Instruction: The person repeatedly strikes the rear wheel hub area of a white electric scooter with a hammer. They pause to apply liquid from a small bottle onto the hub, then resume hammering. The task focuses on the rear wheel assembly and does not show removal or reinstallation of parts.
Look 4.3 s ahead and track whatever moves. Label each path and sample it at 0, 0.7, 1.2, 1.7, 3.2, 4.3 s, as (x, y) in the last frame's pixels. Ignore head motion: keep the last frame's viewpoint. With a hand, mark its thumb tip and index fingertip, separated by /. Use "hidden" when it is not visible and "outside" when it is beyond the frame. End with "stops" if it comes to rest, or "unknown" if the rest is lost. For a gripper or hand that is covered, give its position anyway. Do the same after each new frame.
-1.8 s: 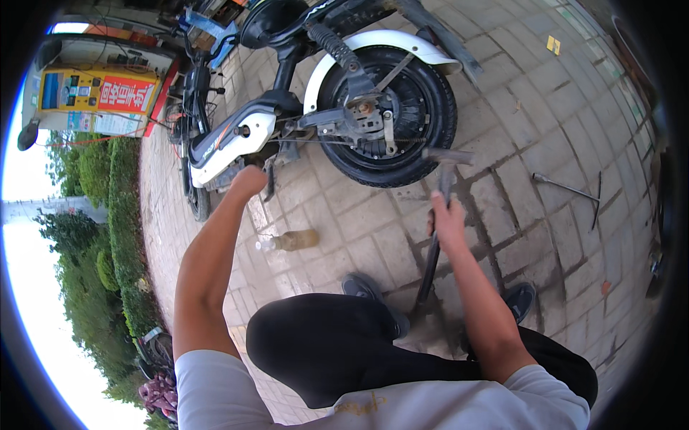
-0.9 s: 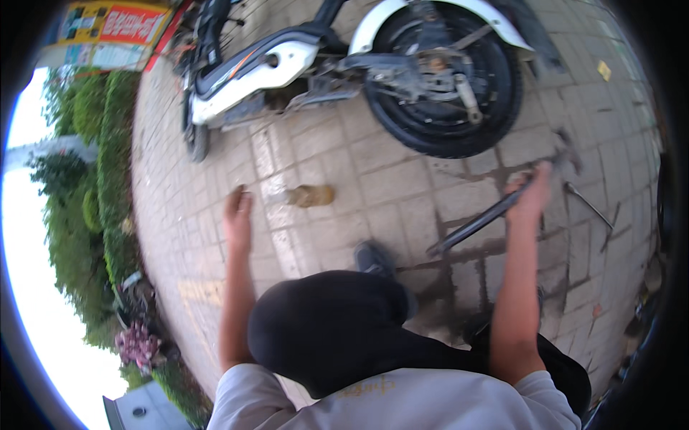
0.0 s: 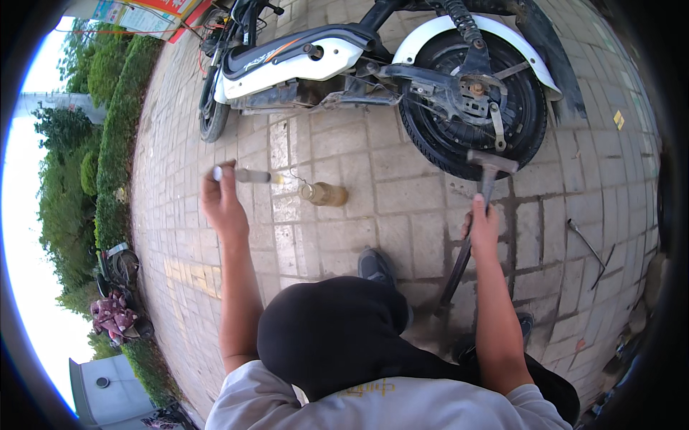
hammer: (477, 220) (498, 225) stops
plastic syringe: (245, 175) (293, 82) (299, 82) (300, 82) (301, 84) (305, 84)
left hand: (225, 170)/(228, 163) (255, 56)/(269, 59) (263, 54)/(275, 57) (264, 54)/(276, 58) (261, 55)/(273, 60) (269, 53)/(281, 60)
right hand: (481, 191)/(474, 208) (506, 196)/(497, 213) stops

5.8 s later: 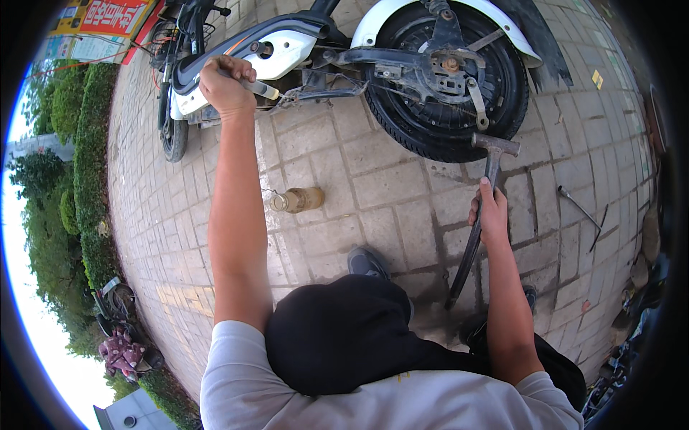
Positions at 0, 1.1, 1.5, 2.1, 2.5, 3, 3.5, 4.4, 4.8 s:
hammer: (484, 205) (482, 197) (474, 196) (461, 196) (523, 194) (446, 191) (517, 200) (526, 198) (411, 212)
plastic syringe: (257, 87) (205, 194) (235, 209) (270, 202) stops
scooter kickstand: (325, 92) (325, 92) (325, 92) (325, 92) (325, 92) (325, 92) (319, 95) (274, 127) (327, 84)
left hand: (212, 60)/(227, 65) (157, 186)/(167, 190) (197, 197)/(206, 202) (243, 204)/(239, 197) (230, 224)/(241, 204) (386, 221)/(385, 187) (312, 98)/(309, 94) (264, 121)/(252, 138) (335, 55)/(324, 58)
right hand: (485, 177)/(480, 196) (484, 168)/(477, 187) (472, 166)/(469, 185) (450, 166)/(448, 189) (543, 163)/(527, 178) (429, 171)/(428, 187) (545, 168)/(529, 180) (542, 168)/(525, 179) (405, 207)/(410, 215)

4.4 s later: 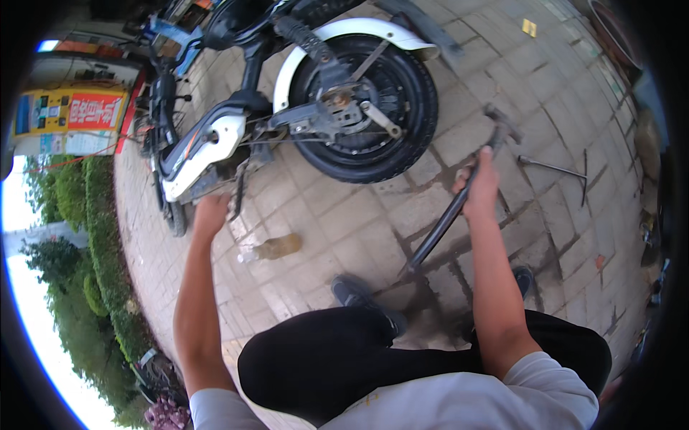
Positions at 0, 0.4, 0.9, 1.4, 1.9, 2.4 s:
hammer: (469, 185) (366, 234) (445, 194) (387, 203) (396, 226) (416, 201)
scooter kickstand: (237, 196) (262, 152) (265, 158) (228, 200) stops
left hand: (227, 193)/(224, 207) (255, 130)/(253, 132) (259, 153)/(256, 157) (189, 274)/(188, 261) (358, 354)/(366, 325) (288, 327)/(284, 329)
right hand: (476, 149)/(462, 167) (355, 232)/(369, 237) (449, 159)/(441, 177) (367, 191)/(374, 209) (377, 210)/(387, 226) (412, 175)/(410, 194)

